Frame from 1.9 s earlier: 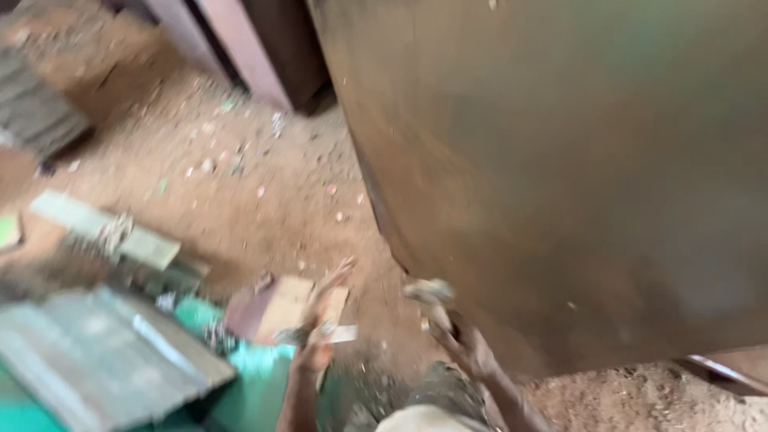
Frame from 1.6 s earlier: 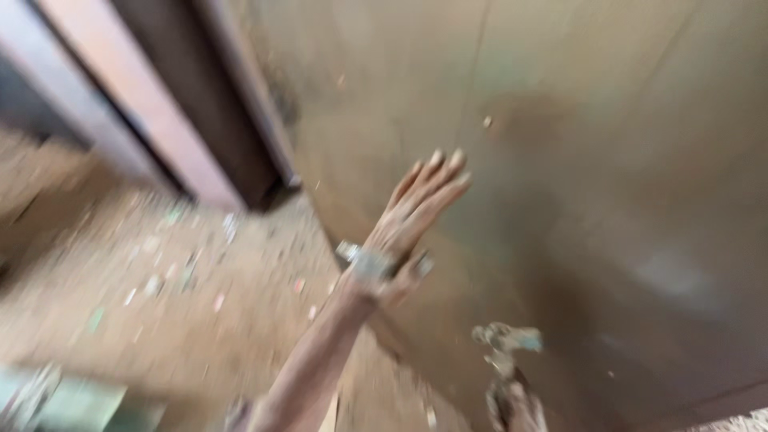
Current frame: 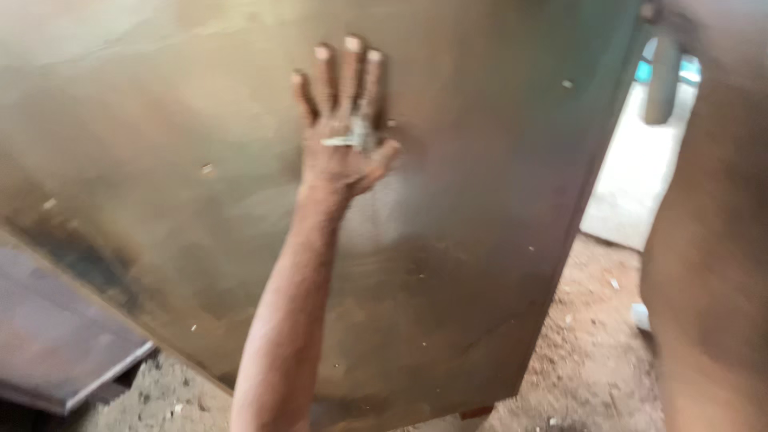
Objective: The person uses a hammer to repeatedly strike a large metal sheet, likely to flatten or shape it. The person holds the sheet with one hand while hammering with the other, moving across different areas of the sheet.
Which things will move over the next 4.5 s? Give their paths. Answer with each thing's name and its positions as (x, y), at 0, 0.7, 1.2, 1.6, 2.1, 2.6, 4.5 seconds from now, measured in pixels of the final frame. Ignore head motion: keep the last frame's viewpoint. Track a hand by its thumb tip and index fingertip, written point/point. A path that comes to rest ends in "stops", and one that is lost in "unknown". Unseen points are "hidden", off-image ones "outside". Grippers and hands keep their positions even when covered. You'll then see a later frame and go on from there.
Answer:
ball-peen hammer with wooden handle: (661, 74) (678, 80) (634, 23) outside hidden hidden (291, 208)
left hand: (394, 149)/(369, 56) (306, 131)/outside (118, 64)/outside outside unknown

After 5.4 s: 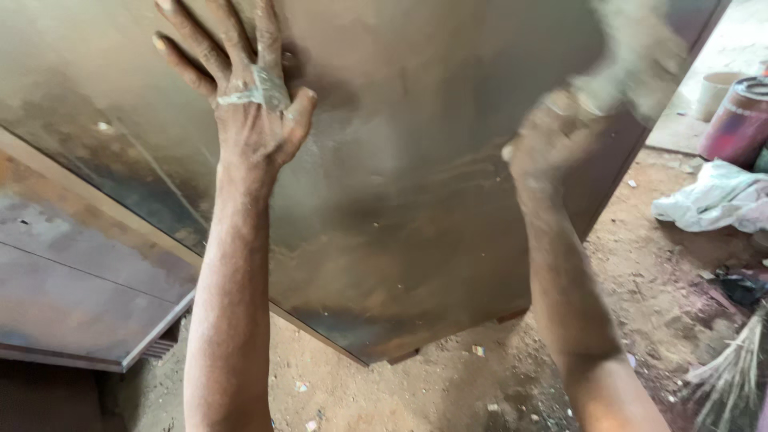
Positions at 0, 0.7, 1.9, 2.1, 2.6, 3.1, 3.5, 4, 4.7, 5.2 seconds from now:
ball-peen hammer with wooden handle: (590, 96) (689, 88) (706, 246) (633, 199) (666, 241) (632, 236) (608, 312) (502, 249) (420, 358) (397, 288)
left hand: (317, 92)/outside (345, 74)/outside (261, 138)/(239, 105) (245, 156)/(235, 141) (277, 175)/(278, 182) (283, 187)/(279, 193) (331, 211)/(283, 144) (332, 247)/(305, 192) (233, 308)/(234, 247) (201, 303)/(210, 242)
right hand: (554, 77)/(581, 49) (713, 62)/(719, 46) (700, 226)/(694, 212) (626, 202)/(624, 197) (668, 233)/(657, 221) (636, 222)/(615, 218) (590, 305)/(574, 274) (493, 252)/(499, 244) (388, 342)/(406, 324) (387, 303)/(393, 293)

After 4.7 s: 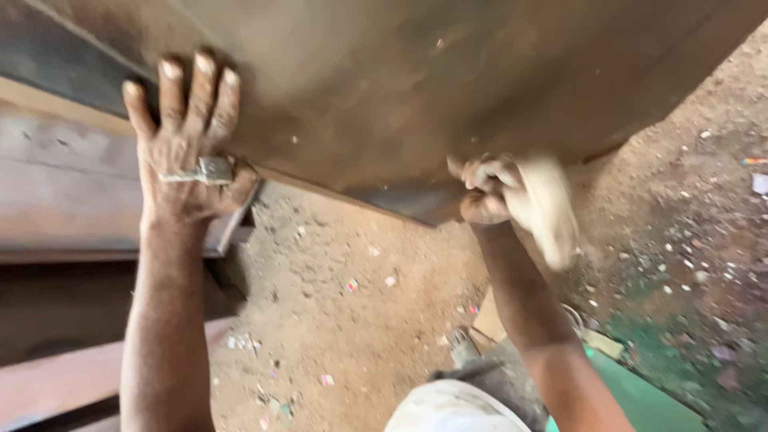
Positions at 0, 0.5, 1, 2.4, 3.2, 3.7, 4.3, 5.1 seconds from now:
ball-peen hammer with wooden handle: (510, 190) (467, 109) (350, 180) (689, 153) outside (730, 34) (625, 103) (496, 144)
left hand: (261, 157)/(234, 73) (221, 156)/(199, 71) (238, 167)/(215, 77) (358, 162)/(300, 136) (499, 137)/(482, 105) (509, 138)/(488, 103) (508, 141)/(505, 105) (440, 191)/(429, 163)
right hand: (464, 176)/(489, 149) (456, 131)/(463, 116) (353, 189)/(356, 169) (668, 152)/(677, 149) (760, 71)/outside (728, 48)/(741, 31) (609, 111)/(614, 97) (489, 154)/(501, 137)

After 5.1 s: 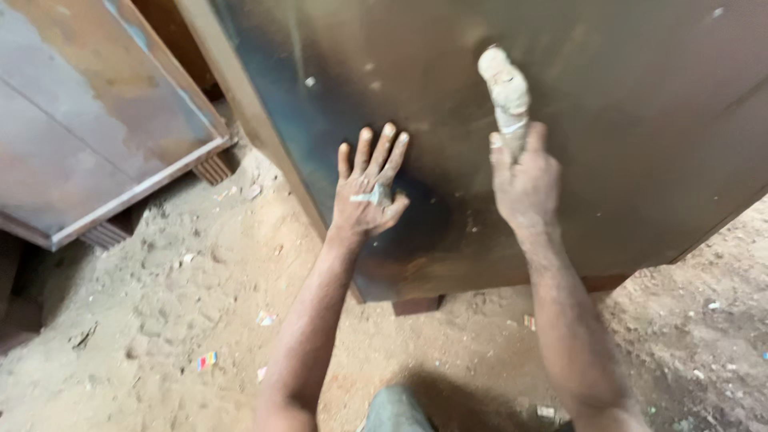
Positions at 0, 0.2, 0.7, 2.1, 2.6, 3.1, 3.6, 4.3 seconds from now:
ball-peen hammer with wooden handle: (512, 130) (551, 191) (392, 189) (411, 287) (487, 291) (477, 276) (585, 309) (629, 304)
left hand: (401, 198)/(403, 135) (398, 202)/(403, 141) (379, 235)/(381, 183) (350, 243)/(354, 191) (328, 247)/(328, 196) (395, 277)/(400, 226) (418, 276)/(446, 236) (400, 274)/(422, 236)
right hand: (498, 142)/(521, 125) (508, 146)/(532, 125) (378, 174)/(396, 152) (412, 287)/(423, 279) (470, 268)/(480, 256) (474, 270)/(482, 262) (582, 277)/(592, 274) (635, 297)/(631, 290)

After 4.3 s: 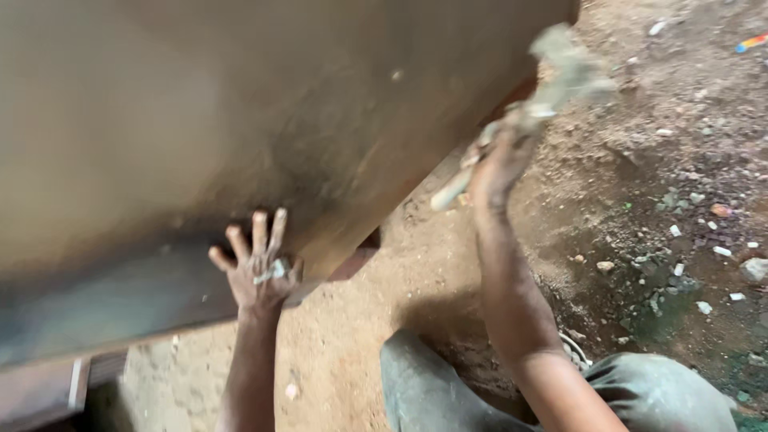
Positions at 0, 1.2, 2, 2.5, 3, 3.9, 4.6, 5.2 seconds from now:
ball-peen hammer with wooden handle: (518, 130) (529, 179) (538, 185) (533, 155) (502, 144) (450, 221) (427, 267) (386, 275)
left hand: (293, 262)/(278, 213) (333, 241)/(340, 202) (491, 131)/(505, 90) (455, 162)/(467, 118) (417, 201)/(425, 160) (350, 268)/(358, 232) (357, 254)/(371, 224) (305, 309)/(297, 286)
right hand: (518, 119)/(513, 109) (534, 166)/(527, 165) (534, 176)/(528, 175) (536, 142)/(519, 147) (496, 133)/(502, 126) (441, 192)/(443, 186) (420, 250)/(420, 254) (382, 255)/(385, 251)

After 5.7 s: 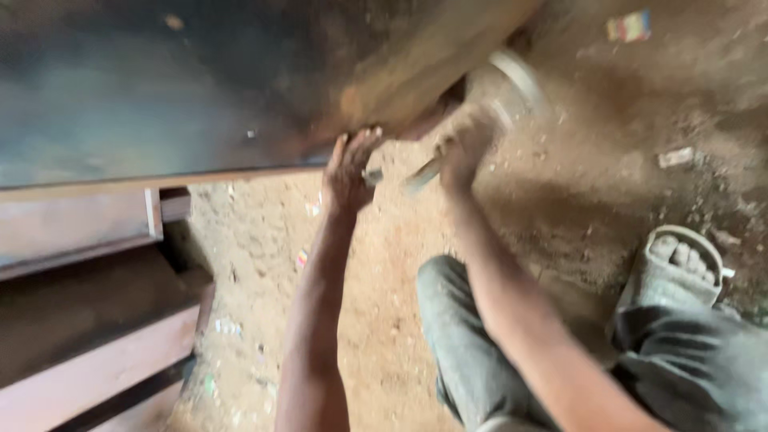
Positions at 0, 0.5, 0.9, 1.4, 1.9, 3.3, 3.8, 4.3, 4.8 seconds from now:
ball-peen hammer with wooden handle: (474, 134) (492, 134) (498, 139) (481, 113) (464, 167) (449, 109) (460, 108) (615, 82) outside
left hand: (385, 170)/(378, 135) (400, 156)/(400, 118) (387, 163)/(387, 127) (387, 172)/(381, 132) (367, 177)/(367, 139) (388, 224)/(363, 198) (382, 279)/(353, 252) (416, 97)/(425, 39) outside
right hand: (479, 100)/(475, 101) (495, 107)/(491, 105) (507, 106)/(504, 107) (480, 79)/(476, 74) (448, 145)/(460, 142) (435, 133)/(447, 103) (456, 109)/(450, 88) (605, 62)/(617, 60) outside

